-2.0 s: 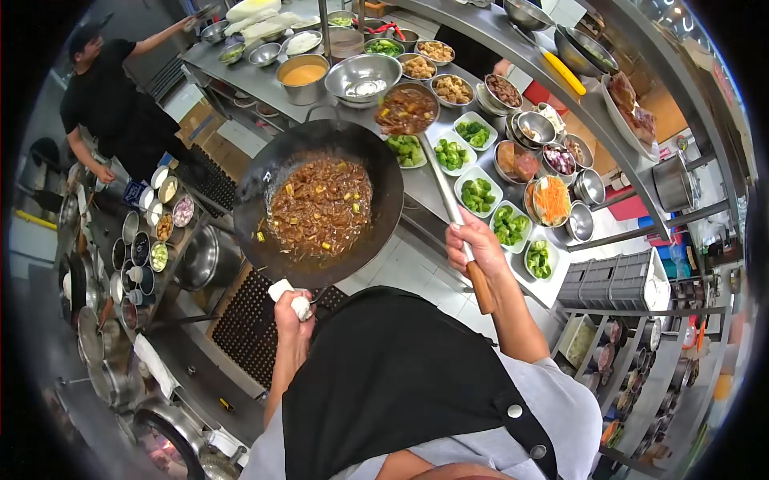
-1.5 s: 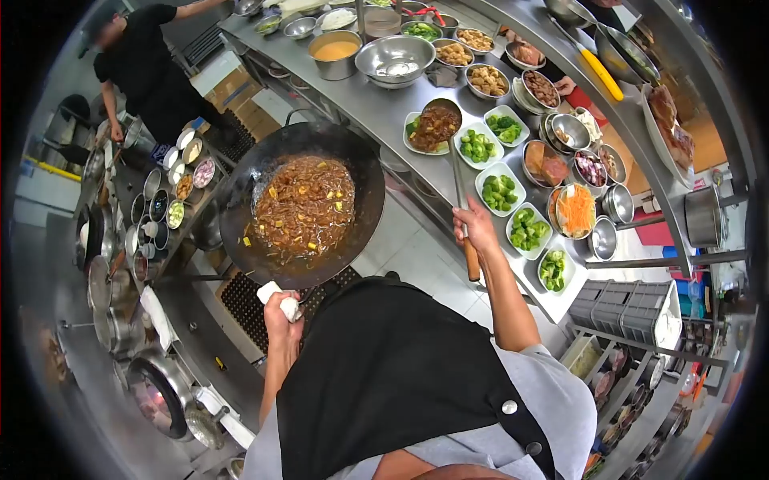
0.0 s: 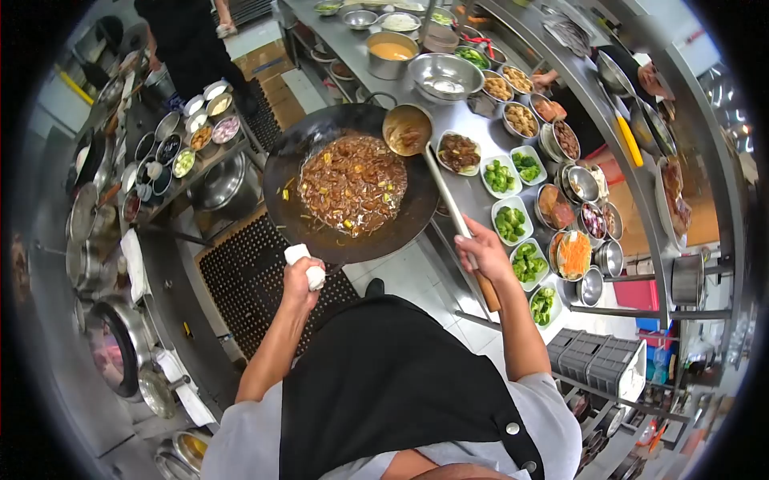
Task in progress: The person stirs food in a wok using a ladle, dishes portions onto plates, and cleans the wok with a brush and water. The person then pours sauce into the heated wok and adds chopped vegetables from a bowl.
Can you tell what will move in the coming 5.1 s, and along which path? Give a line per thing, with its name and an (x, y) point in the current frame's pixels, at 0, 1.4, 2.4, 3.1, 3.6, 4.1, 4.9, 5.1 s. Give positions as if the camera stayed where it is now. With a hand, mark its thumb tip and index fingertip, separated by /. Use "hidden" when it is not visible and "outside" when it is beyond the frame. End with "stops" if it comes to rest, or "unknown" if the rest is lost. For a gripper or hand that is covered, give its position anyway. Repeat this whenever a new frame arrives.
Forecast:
large black wok: (351, 184) (409, 234) (412, 248) (420, 251) (414, 253) (402, 254) (372, 262) (376, 262)
metal ladle with wooden handle: (446, 196) (545, 243) (539, 227) (548, 222) (545, 227) (545, 231) (511, 264) (543, 244)
folded white cloth: (305, 265) (366, 323) (387, 342) (394, 343) (384, 341) (365, 339) (335, 348) (341, 348)
left hand: (314, 258)/(315, 255) (374, 314)/(373, 310) (393, 331)/(388, 327) (399, 334)/(397, 333) (389, 331)/(388, 332) (372, 330)/(370, 329) (342, 340)/(341, 338) (347, 341)/(348, 338)
right hand: (458, 236)/(458, 210) (552, 274)/(543, 255) (536, 248)/(535, 230) (547, 235)/(546, 233) (543, 242)/(540, 236) (546, 240)/(544, 245) (512, 300)/(511, 273) (543, 269)/(539, 251)

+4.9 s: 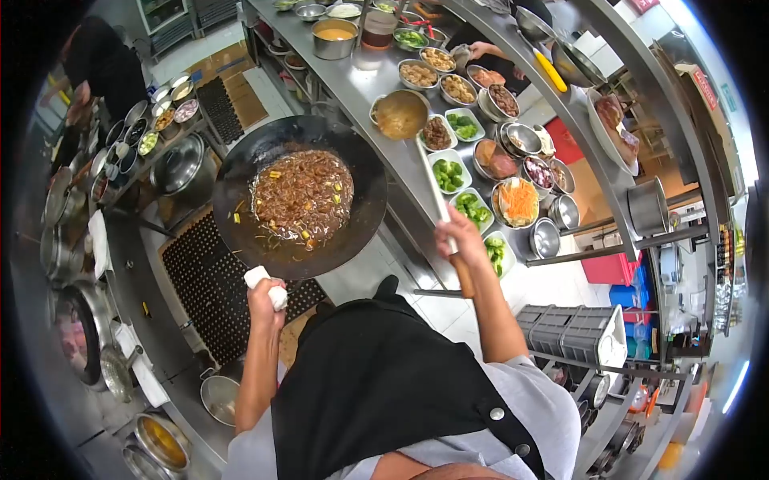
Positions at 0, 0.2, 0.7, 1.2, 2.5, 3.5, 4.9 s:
large black wok: (300, 198) (303, 197) (317, 182) (320, 184) (320, 183) (371, 152) (352, 178)
metal ladle with wooden handle: (434, 186) (467, 167) (475, 159) (467, 161) (375, 196) (506, 155) (503, 155)
folded white cloth: (267, 287) (271, 286) (292, 277) (295, 275) (299, 277) (331, 238) (325, 266)
left hand: (273, 278)/(273, 277) (277, 277)/(278, 276) (298, 267)/(293, 263) (299, 267)/(301, 267) (304, 268)/(303, 265) (338, 227)/(335, 225) (329, 256)/(328, 256)
right hand: (439, 221)/(437, 198) (471, 191)/(465, 177) (474, 181)/(477, 166) (469, 197)/(471, 175) (393, 225)/(383, 204) (506, 170)/(505, 166) (495, 172)/(497, 159)

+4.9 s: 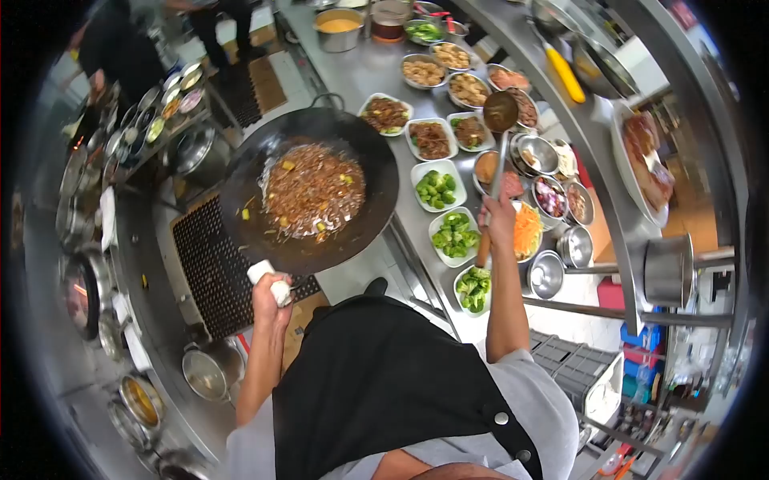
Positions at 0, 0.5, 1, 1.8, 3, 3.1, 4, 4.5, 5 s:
large black wok: (310, 191) (287, 197) (273, 229) (331, 233) (332, 260) (330, 260) (250, 296) (270, 317) (363, 331)
metal ladle with wooden handle: (497, 175) (370, 197) (323, 268) (420, 284) (479, 242) (480, 245) (352, 292) (331, 361) (447, 365)
folded white cloth: (270, 281) (261, 284) (247, 304) (288, 312) (302, 346) (300, 344) (240, 360) (259, 380) (328, 394)
left hand: (276, 271)/(276, 270) (267, 278)/(268, 275) (253, 297)/(253, 295) (296, 302)/(293, 299) (307, 335)/(305, 337) (306, 334)/(304, 336) (245, 356)/(240, 350) (263, 373)/(261, 371) (334, 386)/(331, 386)
right hand: (484, 196)/(490, 180) (381, 232)/(383, 201) (350, 297)/(341, 286) (446, 310)/(449, 314) (474, 277)/(483, 252) (473, 278)/(482, 253) (362, 327)/(365, 297) (354, 385)/(346, 367) (467, 379)/(467, 375)

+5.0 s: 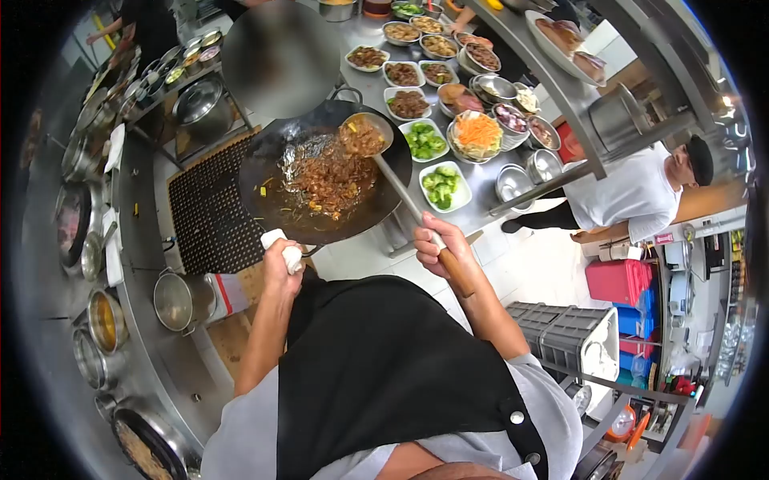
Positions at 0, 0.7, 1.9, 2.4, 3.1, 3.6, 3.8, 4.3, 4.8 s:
large black wok: (326, 173) (308, 178) (262, 194) (237, 220) (325, 203) (327, 203) (328, 205) (328, 204) (283, 182)
metal ladle with wooden handle: (404, 196) (458, 179) (347, 209) (275, 273) (476, 251) (478, 245) (478, 241) (428, 232) (368, 201)
folded white cloth: (282, 248) (274, 253) (236, 266) (215, 281) (283, 274) (283, 277) (282, 279) (287, 281) (262, 254)
left hand: (290, 237)/(288, 238) (280, 241)/(278, 243) (242, 259)/(241, 258) (221, 273)/(217, 272) (291, 264)/(289, 266) (292, 267)/(285, 267) (291, 269)/(287, 268) (295, 271)/(293, 272) (270, 245)/(267, 243)
right hand: (427, 216)/(427, 215) (454, 202)/(461, 186) (367, 246)/(367, 218) (293, 292)/(285, 284) (479, 284)/(480, 259) (474, 276)/(483, 254) (473, 272)/(488, 247) (434, 269)/(440, 241) (375, 230)/(379, 208)

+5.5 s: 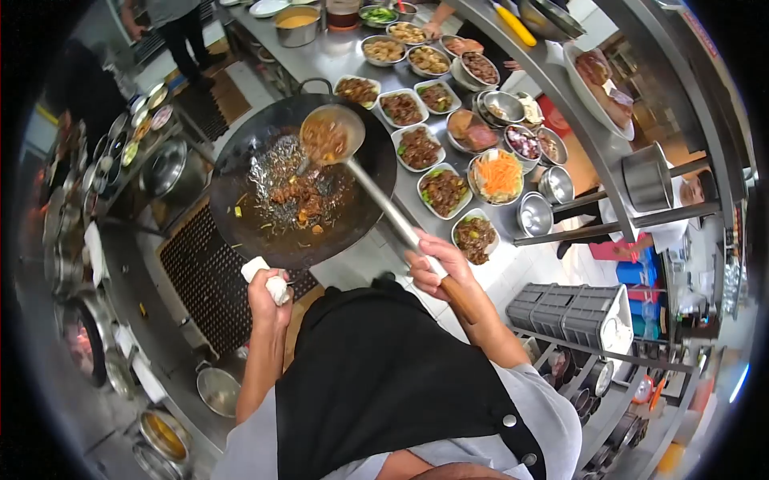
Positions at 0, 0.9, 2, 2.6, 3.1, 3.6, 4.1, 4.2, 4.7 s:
large black wok: (303, 181) (287, 132) (252, 169) (210, 220) (281, 201) (300, 173) (306, 181) (308, 184) (291, 215)
metal ladle with wooden handle: (382, 202) (472, 123) (325, 165) (255, 265) (389, 194) (463, 186) (471, 191) (469, 194) (390, 236)
folded white cloth: (266, 278) (261, 216) (231, 258) (205, 279) (252, 287) (270, 263) (276, 268) (279, 269) (261, 295)
left hand: (271, 267)/(270, 264) (267, 204)/(263, 203) (237, 248)/(236, 245) (210, 269)/(205, 267) (257, 275)/(256, 276) (277, 250)/(273, 249) (282, 256)/(279, 255) (285, 258)/(282, 256) (268, 285)/(265, 283)
right hand: (424, 237)/(407, 227) (471, 139)/(468, 130) (342, 193)/(341, 169) (276, 274)/(269, 270) (419, 224)/(401, 210) (466, 213)/(465, 193) (474, 215)/(471, 199) (475, 214)/(467, 203) (404, 265)/(403, 237)

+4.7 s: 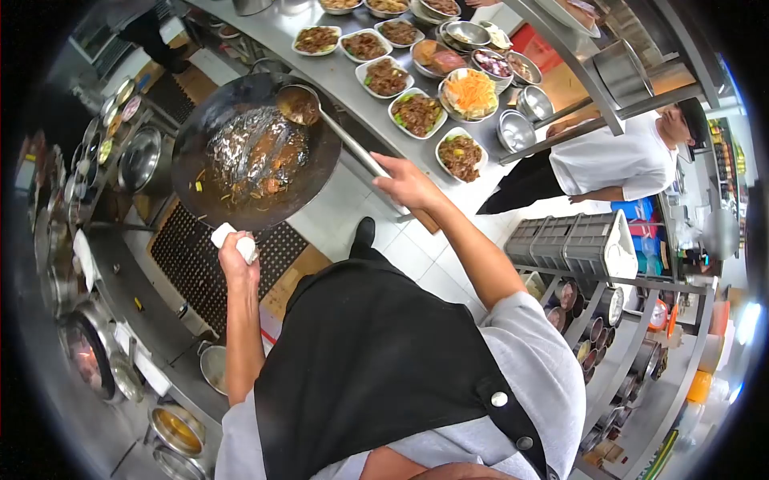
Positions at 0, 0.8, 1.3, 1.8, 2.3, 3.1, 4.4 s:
large black wok: (256, 152) (194, 218) (229, 231) (299, 174) (320, 135) (203, 49) outside
metal ladle with wooden handle: (358, 152) (278, 212) (282, 247) (468, 156) (460, 138) (276, 44) (365, 8)
folded white cloth: (234, 241) (209, 290) (229, 309) (286, 270) (298, 232) (179, 125) (267, 38)
left hand: (241, 229)/(238, 227) (211, 278)/(204, 276) (229, 295)/(226, 298) (289, 256)/(286, 256) (302, 217)/(298, 218) (184, 114)/(182, 113) (276, 30)/(267, 29)
right hand: (377, 179)/(373, 154) (307, 239)/(301, 213) (323, 252)/(307, 254) (481, 191)/(478, 167) (483, 204)/(479, 175) (312, 61)/(302, 43) (386, 29)/(383, 13)

